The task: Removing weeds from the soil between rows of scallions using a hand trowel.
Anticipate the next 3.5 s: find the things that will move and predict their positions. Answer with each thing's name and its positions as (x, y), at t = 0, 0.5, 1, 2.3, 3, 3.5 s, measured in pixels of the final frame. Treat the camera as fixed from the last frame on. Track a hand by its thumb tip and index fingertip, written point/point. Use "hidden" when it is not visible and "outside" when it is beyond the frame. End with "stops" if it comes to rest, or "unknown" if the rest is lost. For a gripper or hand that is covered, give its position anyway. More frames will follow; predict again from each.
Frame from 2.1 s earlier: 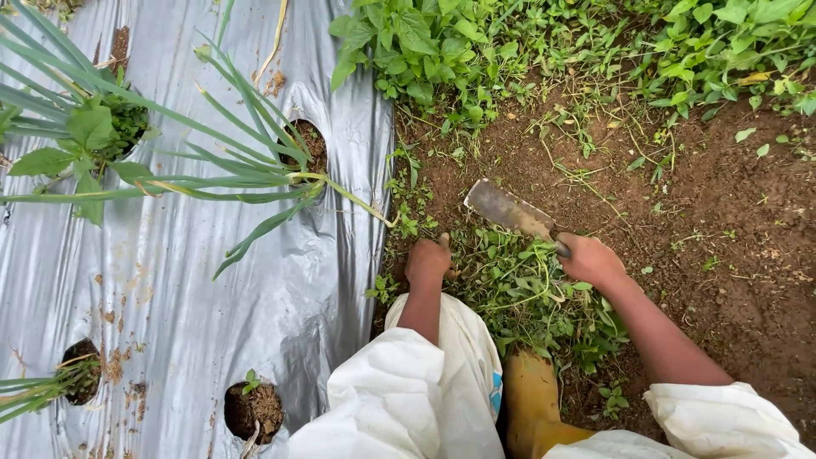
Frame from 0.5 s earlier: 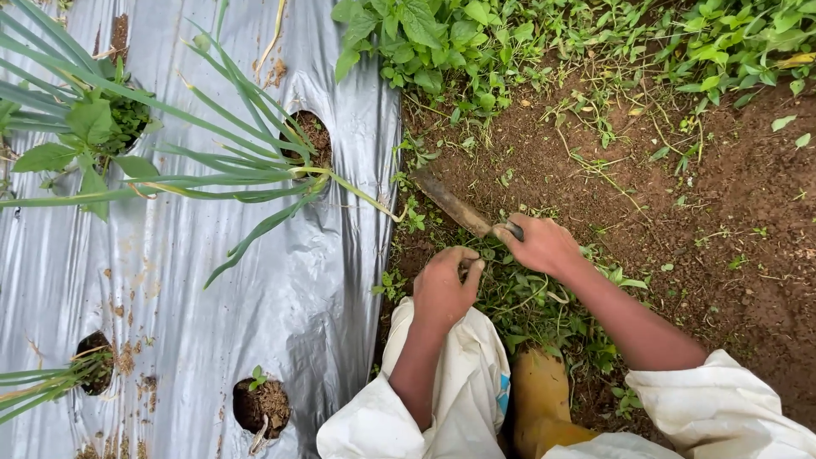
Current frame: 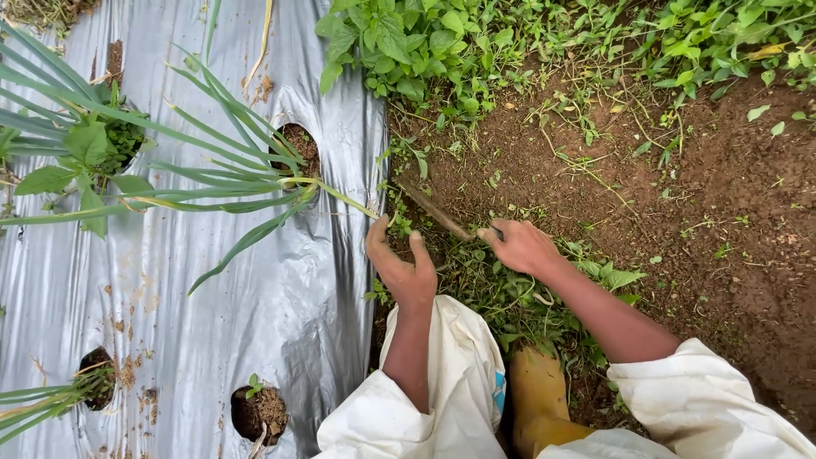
metal hand trowel with dark handle: (453, 227) (471, 198) (615, 194) (573, 244) (581, 243) (573, 235)
pile of pulled weeds: (525, 291) (525, 291) (525, 291) (555, 298) (540, 295) (538, 272)
left hand: (410, 233)/(383, 217) (434, 226)/(400, 206) (468, 226)/(454, 202) (545, 253)/(504, 228) (555, 284)/(501, 223) (546, 275)/(509, 215)
right hand: (485, 235)/(501, 252) (499, 217)/(506, 233) (630, 236)/(643, 229) (588, 333)/(594, 327) (586, 314)/(598, 307) (588, 309)/(599, 289)

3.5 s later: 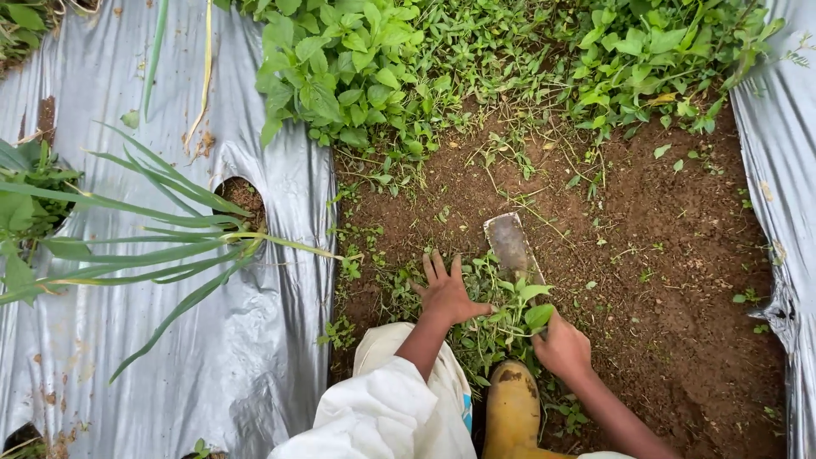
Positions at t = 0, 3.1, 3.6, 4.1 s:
metal hand trowel with dark handle: (520, 265) (559, 253) (566, 234) (537, 194)
pile of pulled weeds: (482, 312) (484, 256) stops
right hand: (539, 336)/(548, 315) (559, 280)/(572, 281) (563, 270)/(577, 265) (546, 223)/(546, 224)

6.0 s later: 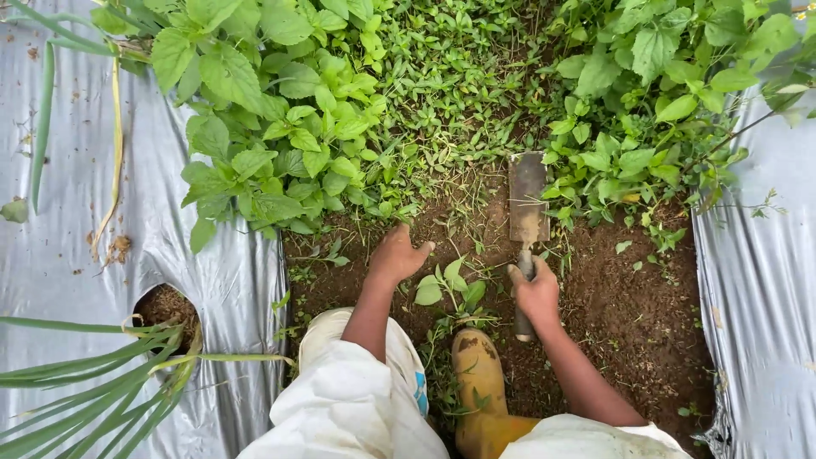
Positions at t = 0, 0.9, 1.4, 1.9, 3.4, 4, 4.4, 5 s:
metal hand trowel with dark handle: (528, 232) (513, 227) (488, 262) (524, 241) (535, 248) (537, 248) (545, 248) (548, 250)
left hand: (431, 242)/(405, 225) (441, 246)/(420, 220) (441, 256)/(424, 239) stops
right hand: (511, 271)/(521, 264) (507, 265)/(508, 260) (502, 303)/(502, 295) (518, 280)/(520, 277) (528, 284)/(533, 279) (527, 284)/(530, 283) (528, 289)/(535, 284) (527, 292)/(541, 287)

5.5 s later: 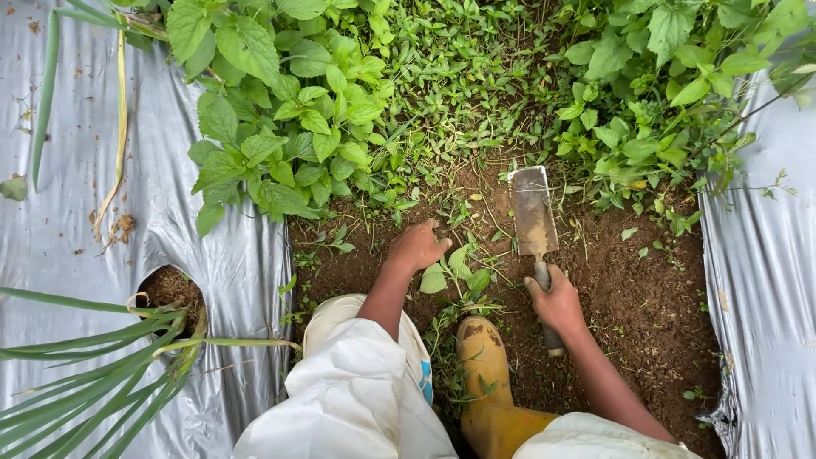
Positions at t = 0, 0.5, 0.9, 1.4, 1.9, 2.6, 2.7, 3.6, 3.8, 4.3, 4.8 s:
metal hand trowel with dark handle: (537, 244) (501, 231) (537, 209) (489, 222) (515, 200) (468, 221) (464, 223) (481, 236) (527, 216) (533, 229) (547, 237)
left hand: (445, 239)/(433, 225) (435, 222)/(430, 210) (445, 226)/(436, 212) (441, 221)/(438, 209) (443, 219)/(439, 207) (443, 220)/(440, 207) (442, 221)/(439, 209) (446, 240)/(435, 212) (444, 244)/(430, 220) stops
right hand: (524, 284)/(537, 277) (494, 270)/(504, 267) (516, 242)/(523, 239) (494, 256)/(499, 245) (497, 238)/(509, 222) (475, 264)/(484, 237) (479, 262)/(483, 240) (496, 278)/(496, 257) (521, 250)/(522, 240) (529, 268)/(532, 258) (544, 278)/(548, 273)

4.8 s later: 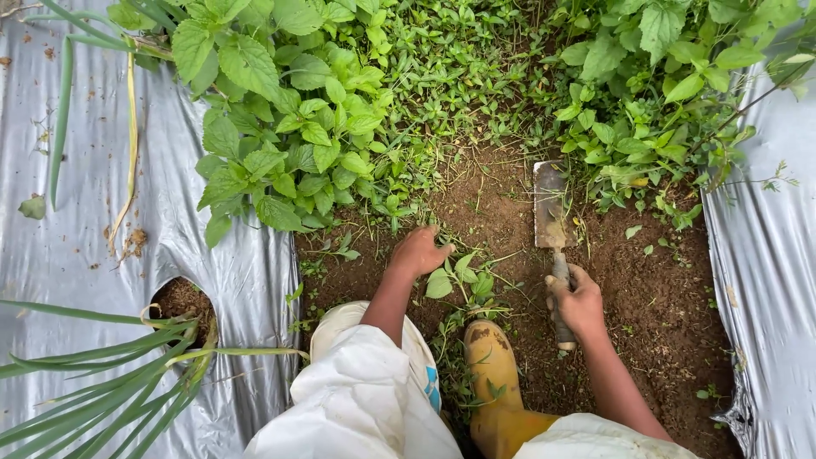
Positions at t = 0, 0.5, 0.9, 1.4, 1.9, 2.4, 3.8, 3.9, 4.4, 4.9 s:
metal hand trowel with dark handle: (552, 238) (592, 288) (717, 279) (681, 246) (676, 236) (691, 235) (675, 247) (632, 237) (663, 247) (627, 234)
right hand: (550, 280)/(554, 274) (579, 337)/(588, 325) (667, 316)/(676, 300) (629, 269)/(634, 263) (639, 263)/(628, 266) (642, 257)/(637, 260) (613, 258)/(624, 263) (590, 261)/(594, 263) (613, 267)/(617, 270) (586, 261)/(598, 261)

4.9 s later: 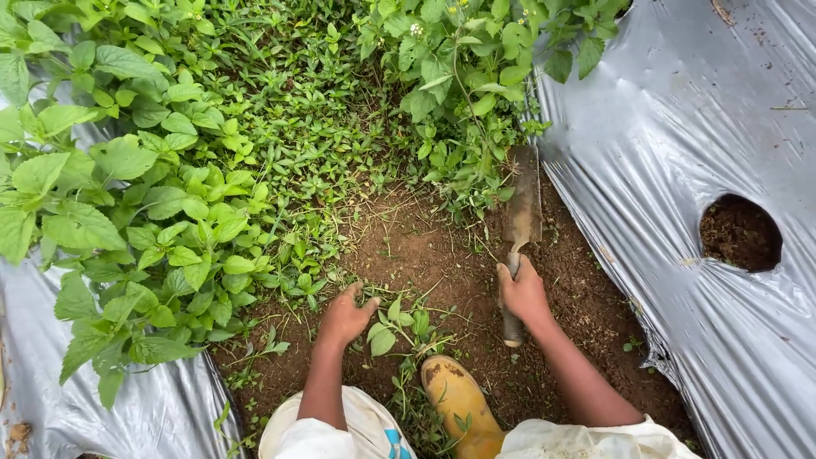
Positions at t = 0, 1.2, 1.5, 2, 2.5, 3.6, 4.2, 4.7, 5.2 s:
metal hand trowel with dark handle: (522, 232) (532, 221) (515, 224) (533, 228) (505, 239) (527, 221) (521, 228) (526, 229) (499, 231)

